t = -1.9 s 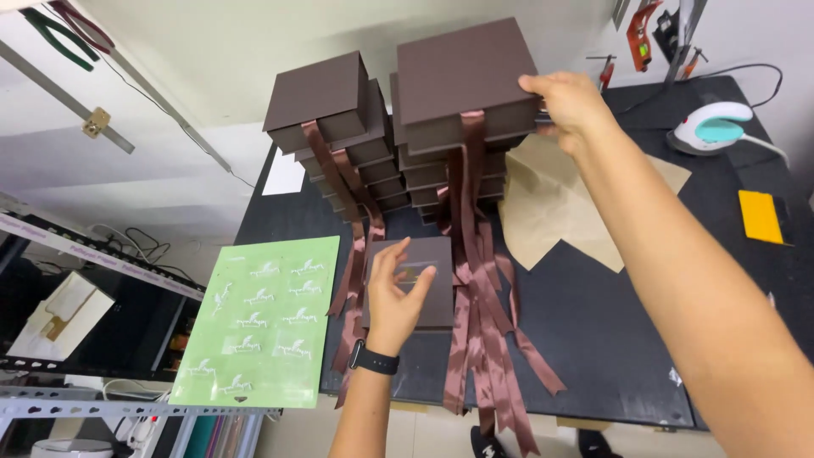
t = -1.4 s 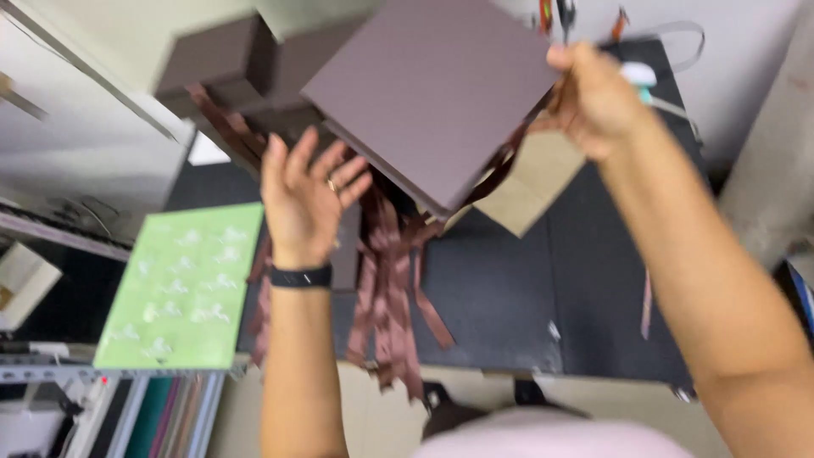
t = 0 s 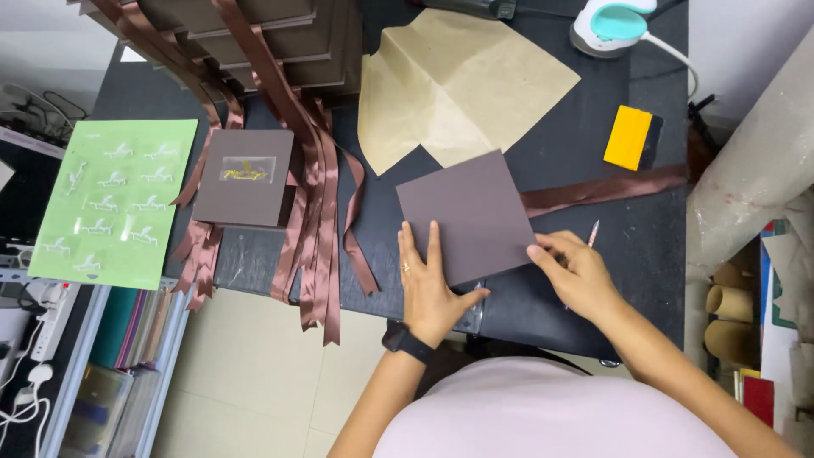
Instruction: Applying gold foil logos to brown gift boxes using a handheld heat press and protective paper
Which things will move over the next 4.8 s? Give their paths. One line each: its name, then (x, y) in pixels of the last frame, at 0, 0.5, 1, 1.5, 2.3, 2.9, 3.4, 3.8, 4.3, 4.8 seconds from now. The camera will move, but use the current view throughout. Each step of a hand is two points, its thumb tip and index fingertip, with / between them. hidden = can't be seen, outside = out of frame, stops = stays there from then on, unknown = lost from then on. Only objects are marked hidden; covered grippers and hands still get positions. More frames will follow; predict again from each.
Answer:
gold foil logo on clear film: (144, 237) (144, 237) (144, 237) (144, 237) (144, 237) (144, 237) (144, 237) (132, 233) (162, 207) (381, 182)
left hand: (488, 295)/(430, 219) (418, 268)/(404, 234) (470, 283)/(426, 233) (279, 268)/(265, 254) (159, 241)/(142, 228) (120, 247)/(95, 229) (123, 245)/(114, 227) (105, 241)/(112, 230) (128, 223)/(133, 213) (344, 202)/(338, 187)
right hand: (532, 249)/(532, 241) (494, 161)/(491, 127) (556, 171)/(531, 129) (452, 170)/(447, 141) (230, 260)/(233, 241) (240, 263)/(244, 244) (247, 267)/(250, 248) (254, 268)/(254, 248) (280, 228)/(280, 214) (422, 181)/(422, 164)

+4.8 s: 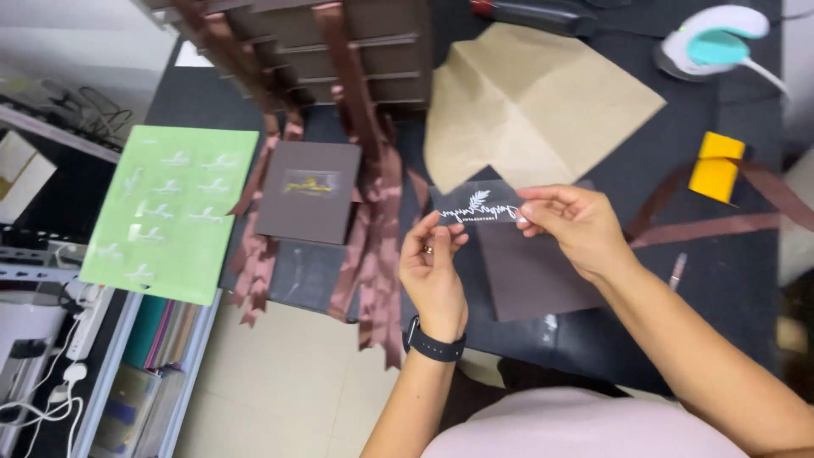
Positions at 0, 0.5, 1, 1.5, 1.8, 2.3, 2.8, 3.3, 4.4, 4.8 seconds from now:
brown gift box with ribbon: (539, 261) (539, 261) (539, 261) (539, 261) (539, 261) (539, 261) (546, 253) (550, 235) (553, 236) (557, 236)
gold foil logo on clear film: (477, 207) (543, 215) (580, 222) (585, 209) (569, 222) (564, 228) (575, 244) (586, 227) (564, 221) (556, 221)
left hand: (441, 229)/(434, 212) (586, 259)/(596, 252) (632, 271)/(634, 263) (570, 220)/(566, 220) (543, 243)/(539, 243) (531, 248)/(529, 246) (545, 262)/(542, 264) (566, 254)/(560, 259) (537, 242)/(531, 249) (535, 238)/(530, 244)
right hand: (523, 209)/(521, 190) (584, 234)/(583, 220) (623, 253)/(613, 233) (611, 208)/(603, 187) (608, 224)/(604, 218) (605, 236)/(601, 232) (615, 240)/(617, 237) (618, 218)/(621, 219) (595, 209)/(599, 209) (590, 207)/(594, 206)

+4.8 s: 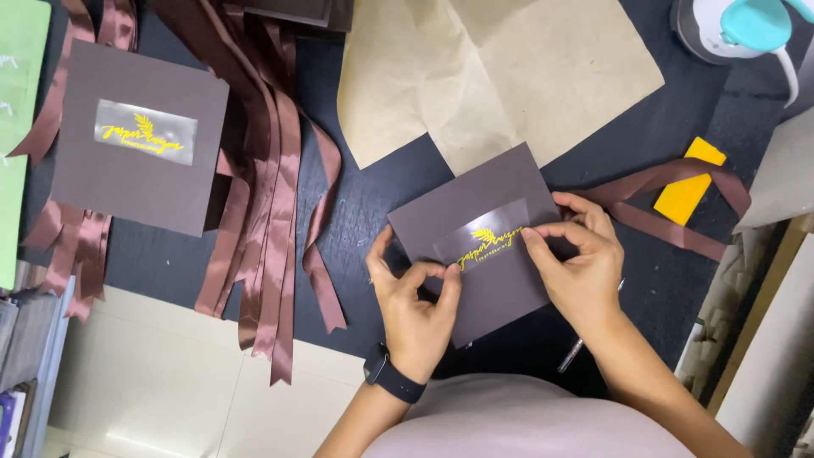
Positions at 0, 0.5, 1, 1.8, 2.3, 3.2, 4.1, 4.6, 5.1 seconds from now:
tan protective paper sheet: (486, 74) (486, 74) (486, 74) (486, 74) (486, 74) (486, 74) (486, 74) (461, 29) (506, 112)
left hand: (453, 267)/(445, 275) (459, 260)/(454, 272) (459, 260)/(455, 274) (455, 259)/(448, 232) (455, 259)/(448, 232) (458, 265)/(445, 233) (457, 273)/(445, 242) (461, 273)/(452, 246) (481, 257)/(469, 228)
right hand: (529, 228)/(534, 229) (530, 224)/(534, 222) (531, 223)/(535, 221) (531, 223)/(534, 219) (530, 224)/(534, 219) (498, 298)/(500, 244) (592, 96)/(674, 37) outside (620, 211)/(615, 168)

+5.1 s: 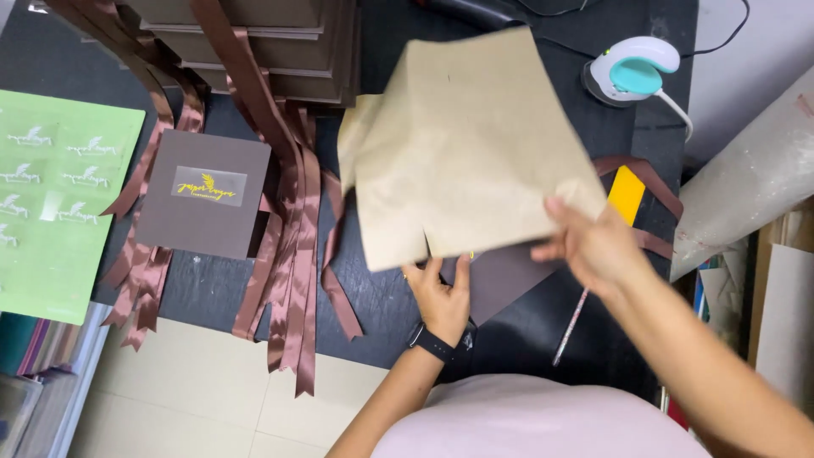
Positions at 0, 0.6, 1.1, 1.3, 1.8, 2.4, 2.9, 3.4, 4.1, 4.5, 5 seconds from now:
tan protective paper sheet: (464, 150) (462, 204) (457, 208) (460, 207) (450, 207) (439, 208) stops
white and teal mini heat press: (630, 71) (630, 71) (630, 71) (622, 74) (537, 220) (506, 232) (491, 231) (478, 243) (480, 243) (478, 246) (486, 256)
left hand: (461, 255)/(448, 234) (415, 284)/(406, 267) (450, 285)/(418, 267) (451, 282)/(433, 270) (449, 285)/(425, 269) (465, 287)/(423, 271) (463, 290)/(419, 270) (460, 291)/(420, 271) (477, 310)/(440, 276) (482, 296)/(438, 222) (486, 298)/(438, 222)
right hand: (547, 200)/(543, 176) (523, 302)/(527, 311) (628, 77)/(656, 50) (606, 45)/(641, 44) (519, 217)/(545, 203) (484, 228)/(519, 228) (470, 228)/(505, 227) (456, 248)/(490, 242) (455, 249)/(489, 241) (454, 250)/(489, 244) (458, 254)/(493, 247)

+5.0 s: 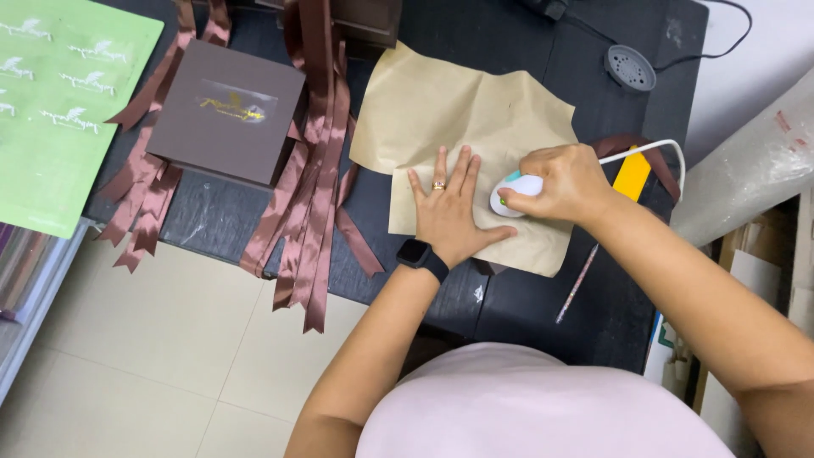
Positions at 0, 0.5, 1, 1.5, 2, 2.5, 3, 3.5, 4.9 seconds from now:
white and teal mini heat press: (519, 193) (524, 162) (533, 166) (519, 184) (516, 183) (526, 176) (531, 168) (543, 165) (521, 161)
left hand: (516, 233)/(476, 157) (513, 234)/(474, 159) (513, 235)/(475, 160) (513, 234)/(476, 159) (514, 233)/(477, 159) (514, 234)/(475, 160) (514, 235)/(475, 160) (514, 234)/(475, 160) (515, 238)/(492, 162)
right hand: (495, 187)/(528, 184) (506, 150)/(540, 156) (512, 153)/(546, 161) (501, 174)/(534, 175) (497, 180)/(530, 177) (503, 171)/(537, 170) (512, 155)/(546, 159) (524, 151)/(559, 160) (499, 151)/(533, 157)

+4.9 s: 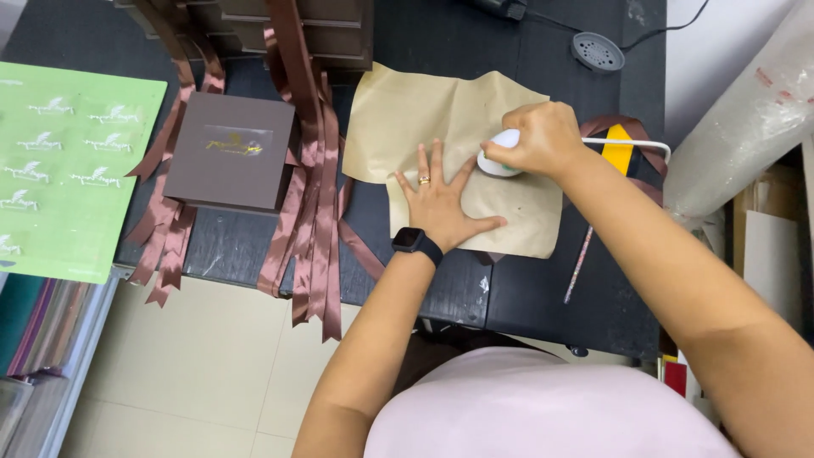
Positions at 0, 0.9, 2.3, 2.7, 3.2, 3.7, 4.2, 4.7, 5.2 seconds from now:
white and teal mini heat press: (504, 153) (502, 170) (510, 153) (510, 152) (529, 158) (534, 141) (519, 150) (494, 165) (506, 166)
right hand: (481, 146)/(514, 146) (481, 169)/(513, 163) (488, 147)/(520, 145) (488, 147)/(521, 144) (507, 149)/(538, 148) (515, 130)/(546, 130) (500, 144)/(529, 139) (474, 162)/(503, 157) (482, 168)/(511, 160)

